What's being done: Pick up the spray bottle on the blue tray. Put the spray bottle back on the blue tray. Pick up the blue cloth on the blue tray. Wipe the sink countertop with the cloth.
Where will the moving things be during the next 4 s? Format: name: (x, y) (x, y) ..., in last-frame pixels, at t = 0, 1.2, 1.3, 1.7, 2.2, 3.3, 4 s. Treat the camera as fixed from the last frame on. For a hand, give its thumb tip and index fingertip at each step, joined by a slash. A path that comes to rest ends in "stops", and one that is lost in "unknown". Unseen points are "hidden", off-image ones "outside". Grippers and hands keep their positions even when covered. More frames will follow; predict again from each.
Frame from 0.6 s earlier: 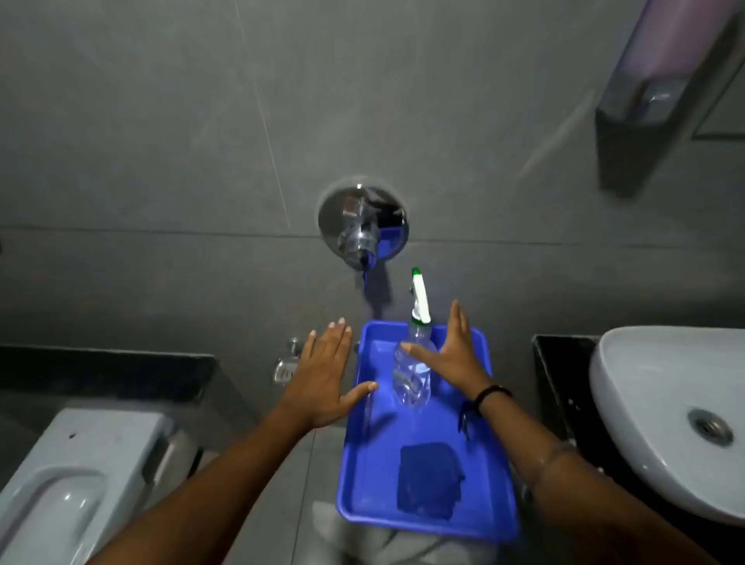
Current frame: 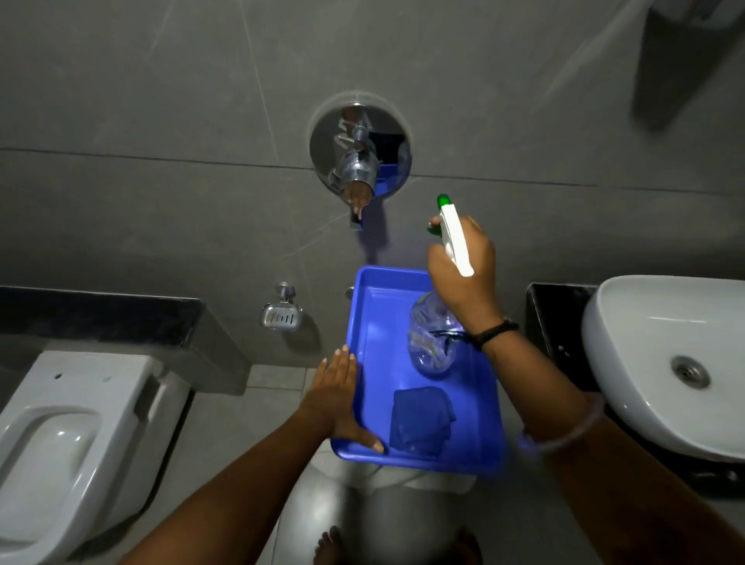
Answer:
clear spray bottle with white and green trigger: (439, 305) (485, 533) (490, 533) (462, 346) (420, 296) stops
blue cloth: (421, 421) (421, 421) (421, 421) (421, 421) (421, 421) (461, 417) (627, 467)
left hand: (383, 445)/(351, 351) (383, 457)/(352, 359) (383, 457)/(352, 359) (383, 456)/(352, 359) (381, 456)/(351, 359) (463, 407)/(469, 409) (685, 555)/(634, 461)
right hand: (443, 248)/(436, 232) (448, 471)/(450, 468) (455, 456)/(451, 445) (465, 275)/(457, 251) (418, 256)/(424, 246) (477, 417)/(480, 413) outside

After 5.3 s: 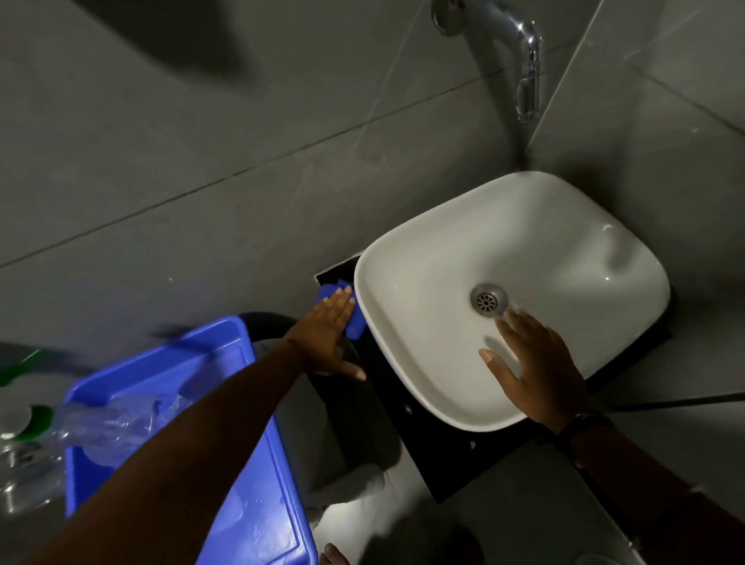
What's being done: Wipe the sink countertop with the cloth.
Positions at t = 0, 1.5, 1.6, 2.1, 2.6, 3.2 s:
blue cloth: (342, 309) (436, 467) (434, 463) (600, 376) (613, 378) (461, 474)
left hand: (364, 370)/(349, 291) (472, 381)/(415, 338) (501, 368)/(433, 319) (502, 363)/(428, 315) (503, 362)/(429, 314) (458, 455)/(392, 400)
right hand: (483, 352)/(499, 323) (433, 513)/(442, 437) (424, 517)/(436, 442) (579, 411)/(589, 363) (555, 415)/(585, 367) (482, 532)/(459, 493)

